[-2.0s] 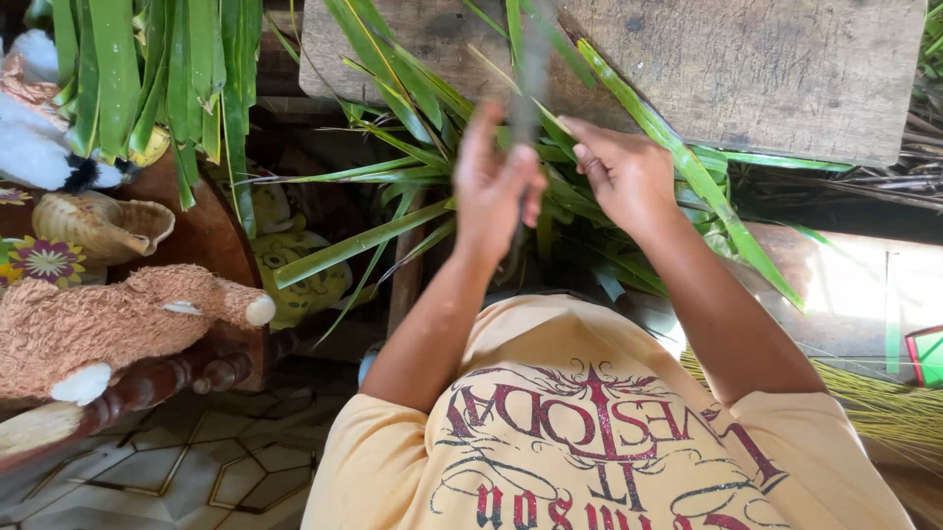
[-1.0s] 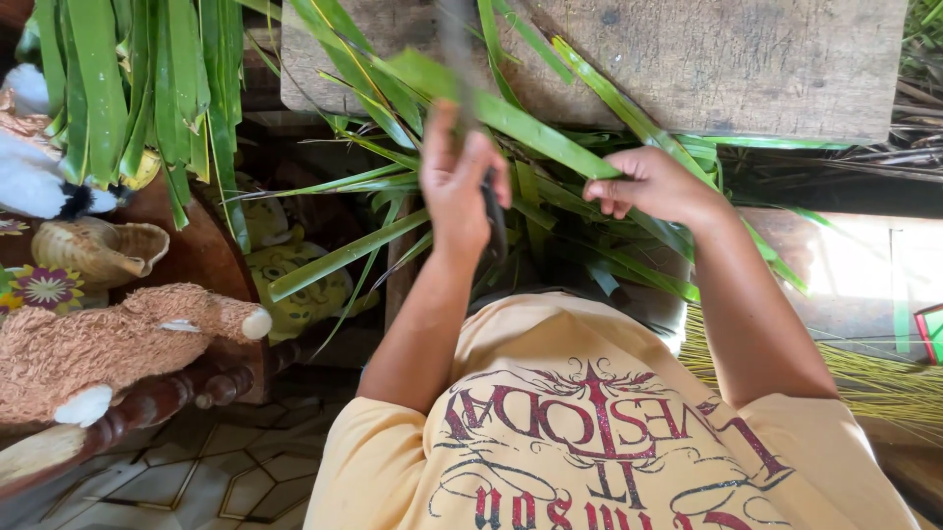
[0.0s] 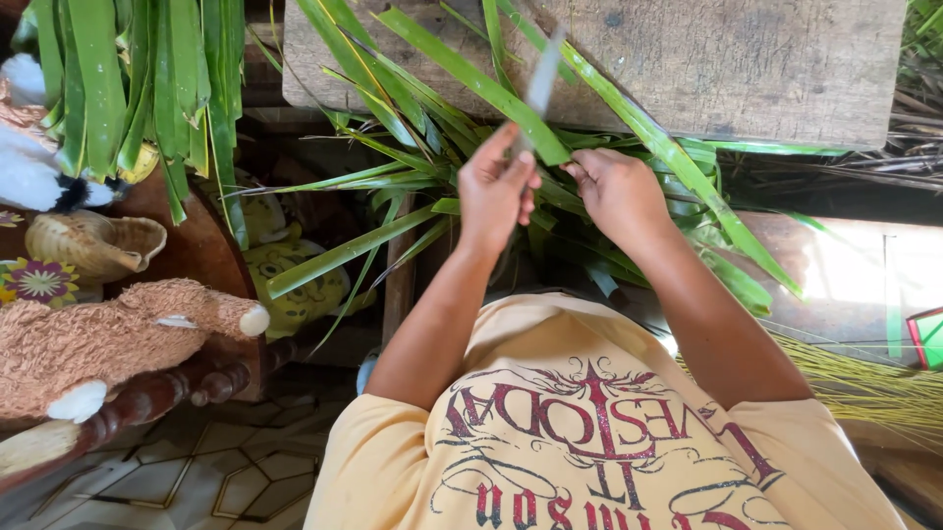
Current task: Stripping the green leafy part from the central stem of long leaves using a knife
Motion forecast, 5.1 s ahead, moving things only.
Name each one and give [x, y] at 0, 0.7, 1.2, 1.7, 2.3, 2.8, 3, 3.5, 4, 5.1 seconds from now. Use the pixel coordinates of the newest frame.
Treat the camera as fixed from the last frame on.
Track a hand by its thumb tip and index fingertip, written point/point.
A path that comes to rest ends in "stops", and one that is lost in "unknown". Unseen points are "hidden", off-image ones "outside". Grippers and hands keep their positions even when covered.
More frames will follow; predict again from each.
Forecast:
black-handled knife: [526, 140] [472, 121] [472, 121] [454, 126] [582, 187] [575, 181] [578, 178] [505, 119] [527, 135] [545, 145]
long green palm leaf with yellow stem: [508, 106] [506, 137] [522, 103] [508, 134] [543, 107] [520, 118] [537, 107] [510, 116] [520, 117] [518, 102]
left hand: [524, 157]/[513, 127] [476, 133]/[458, 108] [484, 134]/[445, 90] [460, 121]/[426, 79] [579, 200]/[575, 151] [578, 183]/[574, 153] [575, 190]/[572, 156] [505, 139]/[489, 111] [532, 156]/[517, 122] [542, 166]/[536, 121]
right hand: [571, 171]/[573, 171] [549, 173]/[539, 142] [621, 173]/[574, 139] [612, 200]/[600, 200] [601, 175]/[587, 174] [593, 174]/[601, 182] [594, 171]/[589, 183] [588, 184]/[580, 181] [576, 161]/[563, 155] [592, 177]/[581, 194]

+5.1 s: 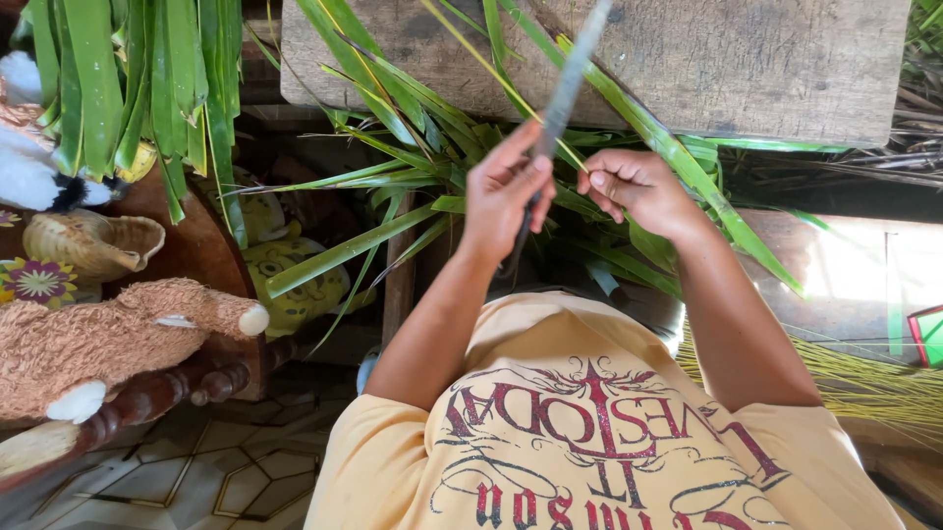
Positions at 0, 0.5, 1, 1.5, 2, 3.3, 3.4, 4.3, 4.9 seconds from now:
black-handled knife: [547, 143] [558, 150] [575, 174] [573, 168] [576, 163] [554, 152] [557, 158] [538, 137] [496, 113]
long green palm leaf with yellow stem: [519, 100] [517, 99] [529, 109] [522, 113] [706, 136] [571, 134] [572, 131] [574, 154] [593, 177]
left hand: [543, 164]/[537, 118] [558, 171]/[544, 127] [580, 185]/[567, 137] [579, 181]/[565, 136] [568, 195]/[568, 147] [554, 172]/[541, 124] [557, 176]/[545, 125] [538, 152]/[485, 95] [502, 135]/[475, 86]
right hand: [594, 175]/[582, 192] [574, 152]/[569, 153] [593, 151]/[589, 165] [587, 156]/[583, 159] [774, 69]/[770, 78] [569, 136]/[570, 133] [573, 130]/[569, 134] [584, 154]/[580, 157] [602, 179]/[597, 171]

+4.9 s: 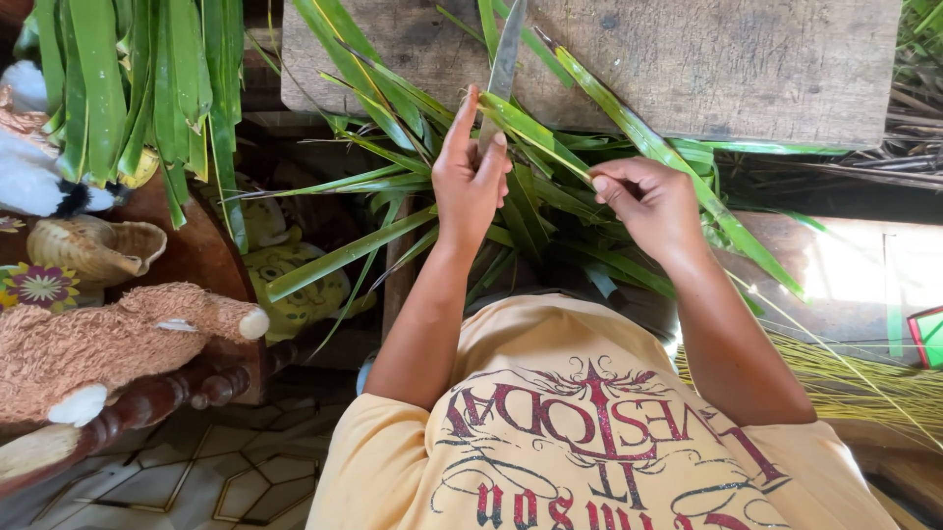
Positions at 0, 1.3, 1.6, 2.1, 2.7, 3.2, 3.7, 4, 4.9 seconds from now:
black-handled knife: [492, 118] [561, 158] [513, 132] [484, 123] [537, 146] [590, 190] [672, 266] [715, 292] [600, 217]
long green palm leaf with yellow stem: [589, 180] [634, 201] [633, 209] [647, 202] [686, 232] [721, 279] [779, 331] [817, 350] hidden
pile of green leaf strips: [533, 199] [533, 199] [533, 199] [533, 199] [533, 199] [533, 199] [533, 199] [533, 199] [597, 214]
left hand: [499, 140]/[471, 91] [564, 174]/[560, 148] [519, 151]/[484, 109] [491, 143]/[471, 107] [541, 157]/[538, 134] [602, 214]/[594, 177] [678, 286]/[675, 256] [715, 309]/[715, 283] [607, 239]/[599, 217]
right hand: [598, 182]/[593, 174] [595, 168]/[590, 167] [596, 179]/[587, 177] [617, 172]/[609, 170] [634, 190]/[624, 191] [681, 252]/[677, 259] [713, 307]/[705, 301] [755, 334]/[751, 341] [618, 236]/[659, 136]

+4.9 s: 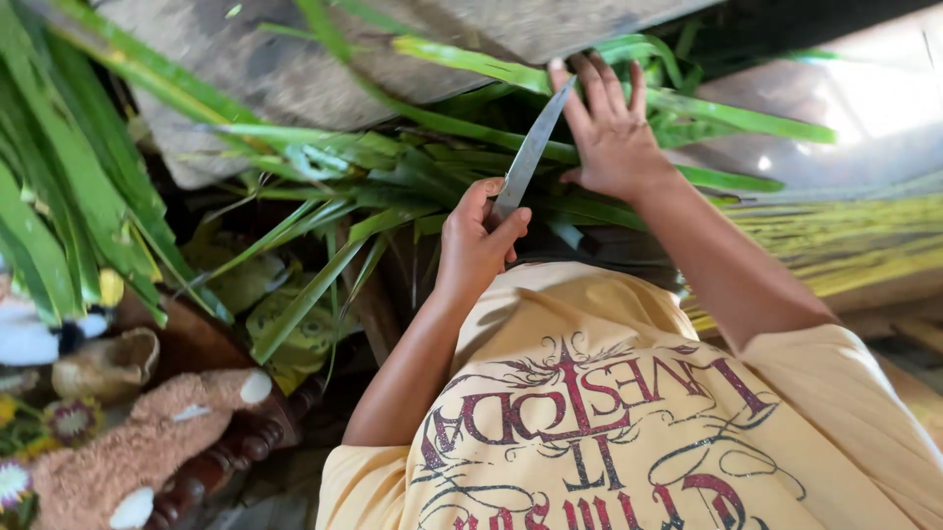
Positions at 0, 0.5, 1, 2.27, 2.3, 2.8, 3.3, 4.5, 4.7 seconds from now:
black-handled knife: [513, 191] [364, 172] [307, 163] [380, 182] [384, 187] [442, 160] [424, 125] [381, 112] [369, 110]
long green palm leaf with brown tip: [169, 85] [169, 85] [169, 85] [366, 48] [368, 47] [365, 63] [369, 70] [375, 100] [376, 99]
pile of green leaf strips: [538, 165] [448, 161] [448, 159] [294, 280] stops
left hand: [526, 214]/[514, 190] [393, 191]/[363, 170] [322, 176]/[299, 171] [393, 207]/[384, 202] [396, 212]/[387, 208] [444, 172]/[442, 141] [425, 135]/[420, 115] [387, 119]/[393, 118] [378, 124]/[385, 120]
right hand: [560, 187]/[556, 64] [507, 131]/[480, 133] [573, 159]/[537, 169] [464, 121]/[460, 97] [470, 113]/[467, 90] [463, 137]/[463, 139] [494, 170]/[488, 164] [495, 183]/[483, 181] [519, 184]/[508, 185]

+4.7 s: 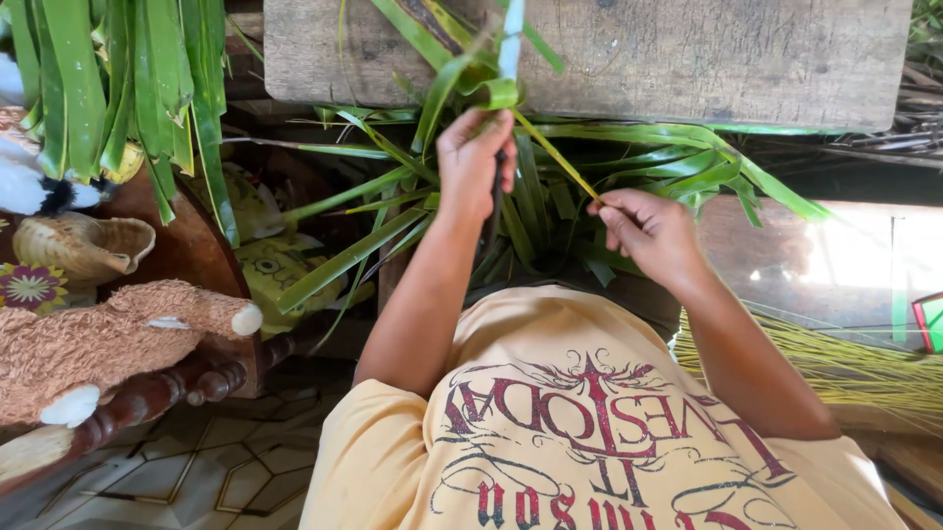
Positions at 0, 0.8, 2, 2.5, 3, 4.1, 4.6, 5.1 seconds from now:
black-handled knife: [504, 100] [506, 112] [533, 121] [553, 122] [567, 131] [515, 103] [550, 121] [551, 121]
long green palm leaf with brown tip: [498, 96] [491, 97] [541, 84] [531, 88] [560, 110] [570, 141] [569, 137] [631, 131]
left hand: [506, 115]/[512, 114] [511, 119]/[507, 112] [535, 130]/[536, 120] [555, 127]/[551, 107] [577, 136]/[576, 128] [519, 100]/[525, 97] [555, 123]/[541, 108] [554, 124]/[551, 108]
right hand: [606, 212]/[595, 209] [606, 203]/[596, 199] [628, 166]/[613, 168] [607, 164]/[592, 176] [586, 138]/[574, 131] [636, 181]/[624, 177] [593, 149]/[584, 156] [646, 145]/[645, 136]

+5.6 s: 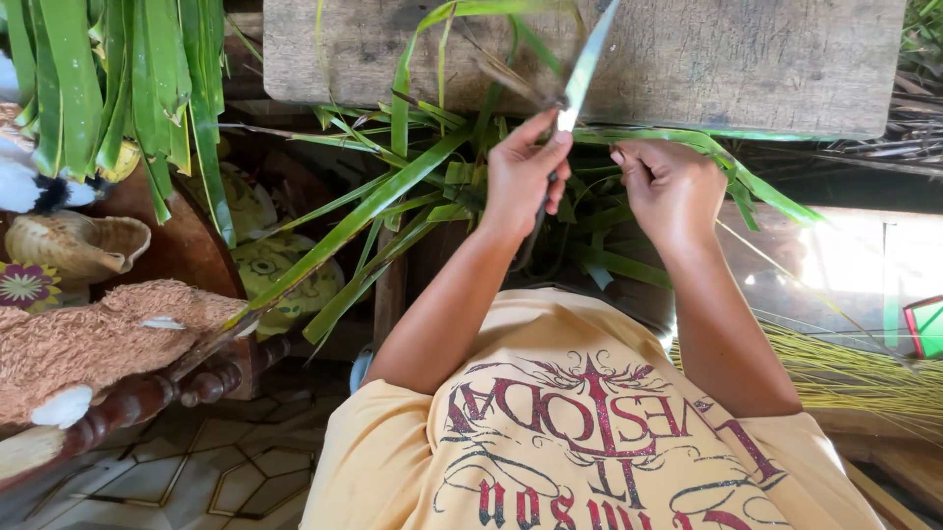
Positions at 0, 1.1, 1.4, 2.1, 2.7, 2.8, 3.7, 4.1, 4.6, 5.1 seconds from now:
black-handled knife: [564, 125] [529, 125] [588, 166] [585, 166] [593, 176] [585, 167] [557, 143] [576, 156] [523, 129] [526, 132]
long green palm leaf with brown tip: [607, 144] [597, 147] [608, 156] [606, 156] [609, 158] [605, 157] [592, 156] [596, 154] [603, 165] [605, 168]
left hand: [566, 133]/[563, 112] [532, 133]/[521, 97] [592, 177]/[583, 140] [587, 173]/[580, 136] [596, 182]/[592, 145] [585, 173]/[579, 140] [558, 157]/[551, 128] [576, 170]/[565, 126] [522, 137]/[514, 103] [529, 139]/[522, 109]
right hand: [627, 154]/[620, 154] [626, 165]/[620, 164] [611, 160]/[602, 168] [603, 160]/[597, 161] [619, 158]/[609, 171] [610, 158]/[601, 165] [599, 158]/[591, 158] [601, 161]/[592, 165] [614, 170]/[603, 171] [616, 172]/[605, 171]

